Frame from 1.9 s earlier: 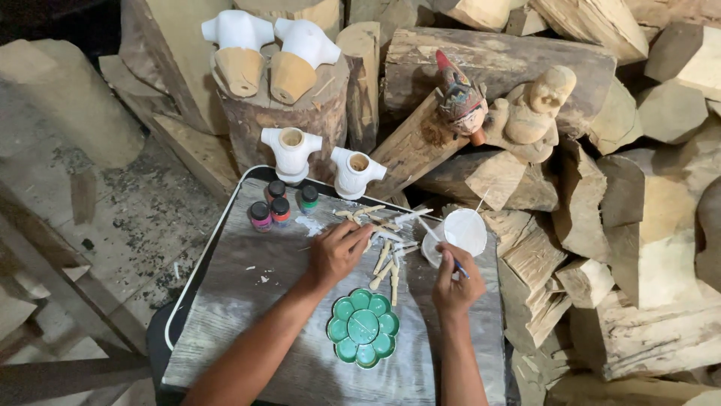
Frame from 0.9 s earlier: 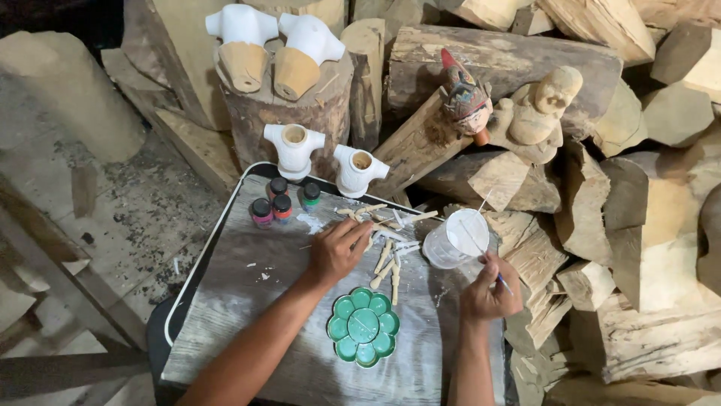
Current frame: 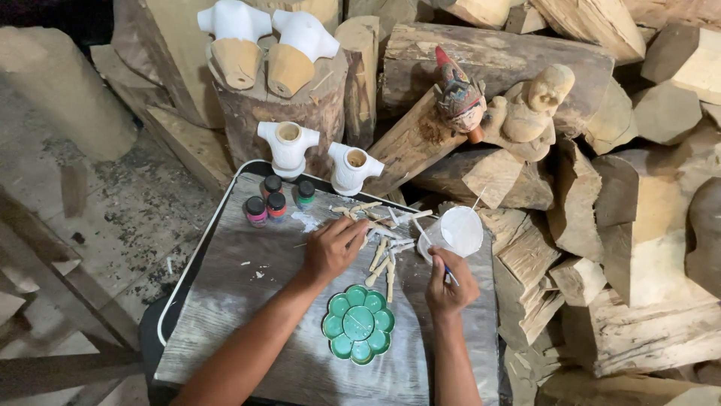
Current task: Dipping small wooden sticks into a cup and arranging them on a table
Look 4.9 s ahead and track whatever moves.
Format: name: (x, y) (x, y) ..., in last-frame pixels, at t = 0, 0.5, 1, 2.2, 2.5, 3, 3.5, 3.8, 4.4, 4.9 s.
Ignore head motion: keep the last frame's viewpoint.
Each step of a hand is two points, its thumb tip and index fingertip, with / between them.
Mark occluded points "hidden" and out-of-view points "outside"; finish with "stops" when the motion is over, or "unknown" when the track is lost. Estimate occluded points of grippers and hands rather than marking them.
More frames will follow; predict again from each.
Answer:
right hand: (435, 254)/(431, 250) (438, 255)/(434, 250) (450, 253)/(444, 247) (434, 252)/(430, 248) (440, 249)/(436, 243) (433, 253)/(428, 248) (448, 252)/(444, 245) (439, 251)/(434, 247) stops

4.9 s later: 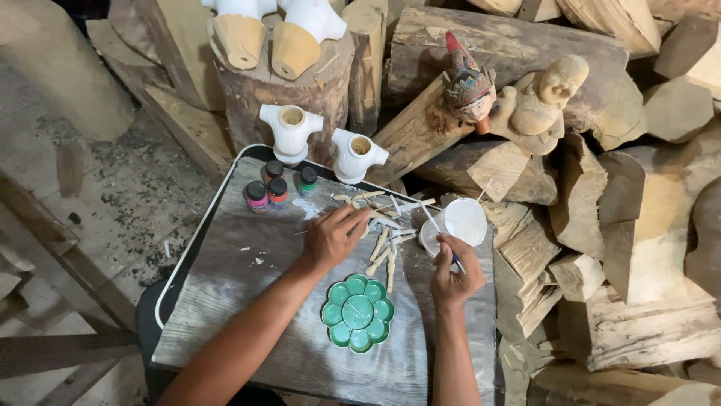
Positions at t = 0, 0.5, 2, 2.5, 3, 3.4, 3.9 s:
right hand: (444, 242)/(441, 236) (447, 243)/(442, 237) (440, 244)/(435, 239) (439, 244)/(433, 241) (438, 244)/(434, 239) (461, 246)/(453, 240) (439, 243)/(435, 239)

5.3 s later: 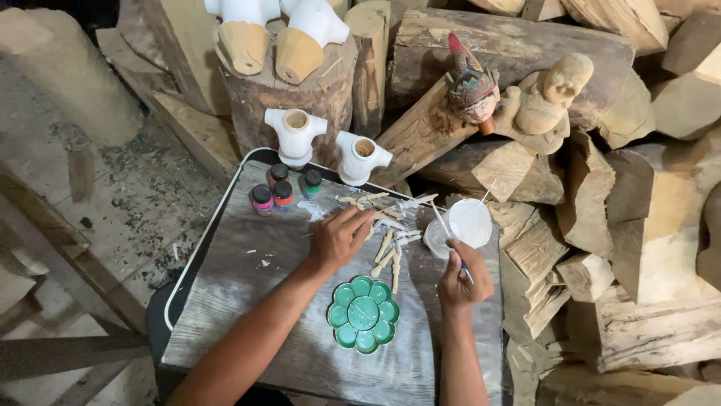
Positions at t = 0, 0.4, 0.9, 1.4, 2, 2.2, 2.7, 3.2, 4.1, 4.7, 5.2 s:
thin paintbrush: (452, 241) (448, 239) (493, 247) (481, 234) (441, 239) (434, 240) (446, 236) (438, 237) (445, 233) (449, 232) (485, 233)
right hand: (453, 251)/(453, 242) (449, 246)/(445, 238) (501, 253)/(496, 248) (481, 231)/(476, 235) (440, 246)/(440, 240) (437, 248)/(433, 243) (448, 245)/(443, 237) (442, 245)/(438, 238) (449, 243)/(444, 237) (452, 239)/(447, 231) (482, 228)/(475, 237)

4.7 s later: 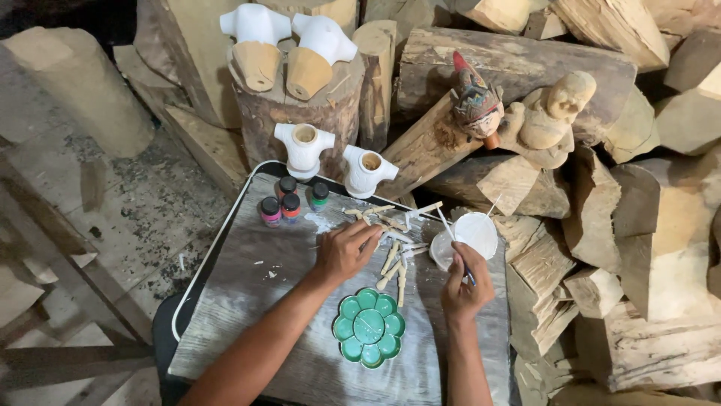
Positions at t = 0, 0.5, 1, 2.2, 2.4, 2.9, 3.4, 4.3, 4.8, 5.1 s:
thin paintbrush: (455, 245) (491, 247) (474, 254) (493, 245) (507, 251) (462, 250) (462, 246) (456, 244) stops
right hand: (458, 252)/(453, 244) (488, 242)/(481, 250) (479, 262)/(477, 252) (483, 241)/(490, 249) (515, 246)/(508, 252) (470, 259)/(465, 252) (467, 250)/(461, 244) (461, 249)/(455, 243) stops

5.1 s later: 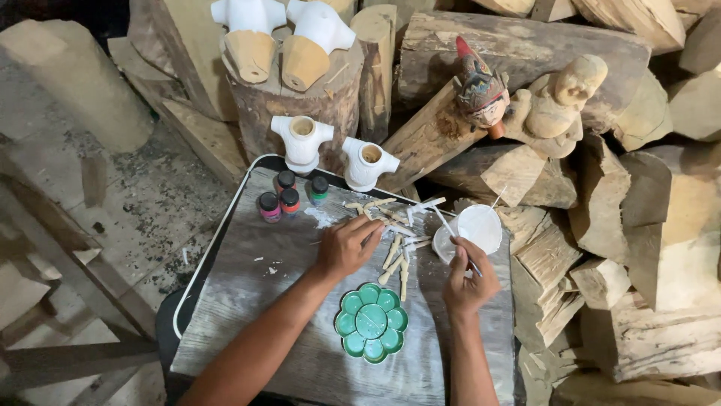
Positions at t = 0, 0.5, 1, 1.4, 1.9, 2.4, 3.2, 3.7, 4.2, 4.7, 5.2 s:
right hand: (462, 244)/(457, 240) (469, 244)/(461, 240) (456, 246)/(451, 242) (452, 244)/(445, 238) (456, 247)/(448, 243) (460, 251)/(451, 247) (457, 251)/(450, 245) (459, 248)/(453, 242) (476, 248)/(470, 240) (466, 250)/(461, 245) (459, 252)/(451, 248)

